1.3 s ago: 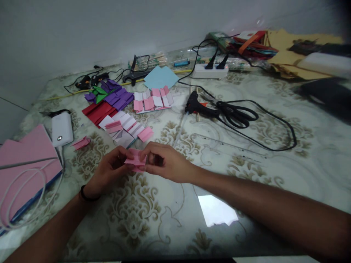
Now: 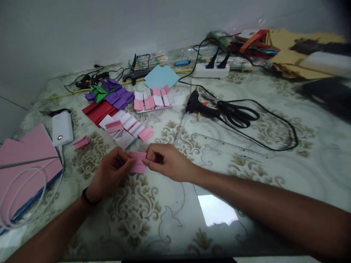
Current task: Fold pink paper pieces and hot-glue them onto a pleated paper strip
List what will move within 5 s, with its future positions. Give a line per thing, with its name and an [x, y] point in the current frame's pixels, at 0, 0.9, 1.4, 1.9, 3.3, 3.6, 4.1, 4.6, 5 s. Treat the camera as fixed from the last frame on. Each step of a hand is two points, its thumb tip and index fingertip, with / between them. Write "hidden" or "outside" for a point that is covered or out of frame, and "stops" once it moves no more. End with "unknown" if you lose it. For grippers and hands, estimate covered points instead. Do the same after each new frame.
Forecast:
small folded pink paper piece: [138, 162] [139, 167] [139, 165] [140, 165] [132, 154] [131, 155] [130, 156] [126, 156] [127, 157]
black-handled scissors: [231, 112] [231, 112] [231, 112] [231, 112] [220, 105] [225, 109] [226, 109] [173, 137] [164, 159]
left hand: [134, 159]/[125, 164] [138, 166]/[137, 162] [134, 161]/[134, 154] [137, 165]/[133, 157] [131, 158]/[131, 154] [131, 157]/[130, 158] [130, 156]/[132, 156] [126, 155]/[126, 159] [127, 155]/[126, 159]
right hand: [142, 162]/[152, 165] [141, 166]/[155, 169] [141, 160]/[158, 166] [140, 164]/[155, 168] [221, 109]/[219, 106] [232, 116]/[231, 111] [237, 116]/[240, 109] [180, 156]/[168, 141] [161, 173]/[158, 166]

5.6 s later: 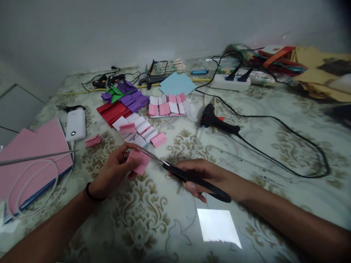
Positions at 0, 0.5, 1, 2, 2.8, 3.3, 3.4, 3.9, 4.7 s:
small folded pink paper piece: [139, 161] [141, 163] [141, 163] [140, 165] [139, 162] [141, 162] [141, 164] [144, 164] [150, 166]
black-handled scissors: [178, 172] [177, 174] [176, 174] [174, 175] [188, 161] [270, 122] [273, 122] [263, 127] [284, 134]
left hand: [143, 159]/[139, 151] [143, 162]/[139, 157] [143, 160]/[140, 159] [142, 158]/[141, 158] [141, 157]/[138, 161] [142, 160]/[143, 165] [142, 161]/[142, 165] [143, 163]/[143, 169] [147, 167]/[146, 153]
right hand: [180, 186]/[171, 180] [181, 187]/[169, 180] [179, 189]/[168, 180] [176, 190]/[169, 183] [185, 173]/[177, 157] [268, 131]/[263, 122] [275, 133]/[269, 123] [272, 132]/[267, 124] [149, 171]/[163, 171]

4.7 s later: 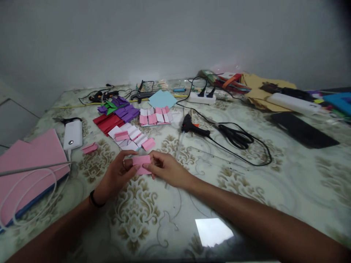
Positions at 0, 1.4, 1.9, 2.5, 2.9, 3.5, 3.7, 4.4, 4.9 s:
small folded pink paper piece: [143, 164] [145, 171] [145, 172] [146, 172] [148, 175] [147, 177] [146, 176] [145, 164] [144, 168]
left hand: [140, 166]/[139, 155] [142, 169]/[139, 161] [142, 168]/[139, 169] [142, 166]/[138, 161] [145, 170]/[144, 174] [145, 171]/[143, 177] [141, 167]/[142, 163] [138, 165]/[141, 167] [140, 165]/[138, 166]
right hand: [141, 166]/[153, 168] [146, 167]/[146, 166] [146, 166]/[148, 168] [145, 165]/[153, 167] [146, 167]/[147, 161] [144, 168]/[155, 174] [147, 163]/[151, 169] [145, 166]/[152, 167] [149, 165]/[148, 163]

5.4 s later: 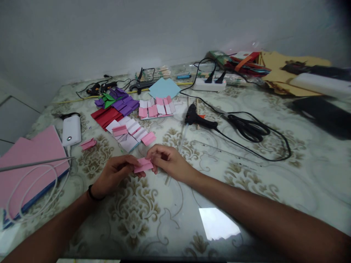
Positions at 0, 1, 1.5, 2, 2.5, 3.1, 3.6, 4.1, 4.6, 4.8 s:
small folded pink paper piece: [143, 165] [142, 167] [143, 168] [144, 169] [157, 162] [158, 161] [157, 161] [159, 165] [157, 159] [158, 159]
left hand: [135, 165]/[139, 167] [141, 165]/[140, 165] [143, 165]/[144, 164] [146, 167]/[143, 171] [159, 159]/[157, 162] [157, 158]/[159, 164] [157, 157]/[158, 166] [158, 163]/[157, 170] [157, 159]/[156, 157] [155, 159]/[154, 156]
right hand: [149, 160]/[147, 160] [142, 164]/[143, 163] [144, 164]/[145, 164] [141, 169]/[146, 168] [159, 161]/[162, 164] [161, 158]/[162, 161] [162, 159]/[160, 157] [159, 163]/[163, 166] [161, 160]/[160, 158] [162, 159]/[160, 155]

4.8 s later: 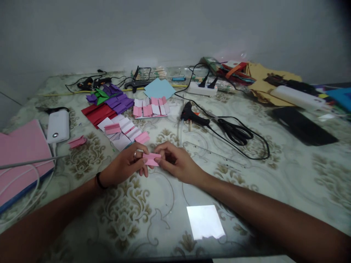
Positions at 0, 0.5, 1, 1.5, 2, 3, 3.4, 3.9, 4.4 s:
small folded pink paper piece: [151, 159] [150, 158] [154, 158] [153, 162] [154, 165] [152, 163] [152, 163] [151, 168] [150, 162]
left hand: [148, 159]/[147, 156] [148, 162]/[147, 160] [150, 159]/[148, 159] [152, 164]/[150, 169] [152, 167]/[147, 173] [150, 162]/[142, 175] [151, 162]/[142, 175] [150, 168]/[137, 174] [150, 162]/[145, 173]
right hand: [155, 159]/[154, 155] [158, 163]/[153, 163] [153, 161]/[154, 152] [153, 166]/[158, 170] [155, 167]/[163, 173] [153, 166]/[167, 170] [153, 166]/[166, 170] [153, 170]/[160, 176] [153, 165]/[165, 170]

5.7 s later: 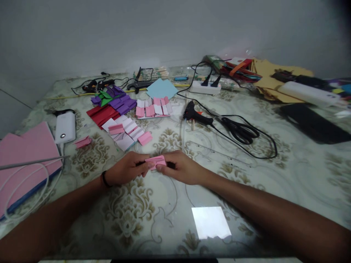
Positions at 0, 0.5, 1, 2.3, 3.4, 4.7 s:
small folded pink paper piece: [156, 161] [155, 170] [156, 166] [154, 169] [153, 163] [155, 160]
right hand: [156, 168]/[154, 170] [156, 167]/[168, 173] [155, 163]/[164, 171] [157, 164]/[170, 172] [156, 165]/[165, 169] [155, 162]/[164, 168]

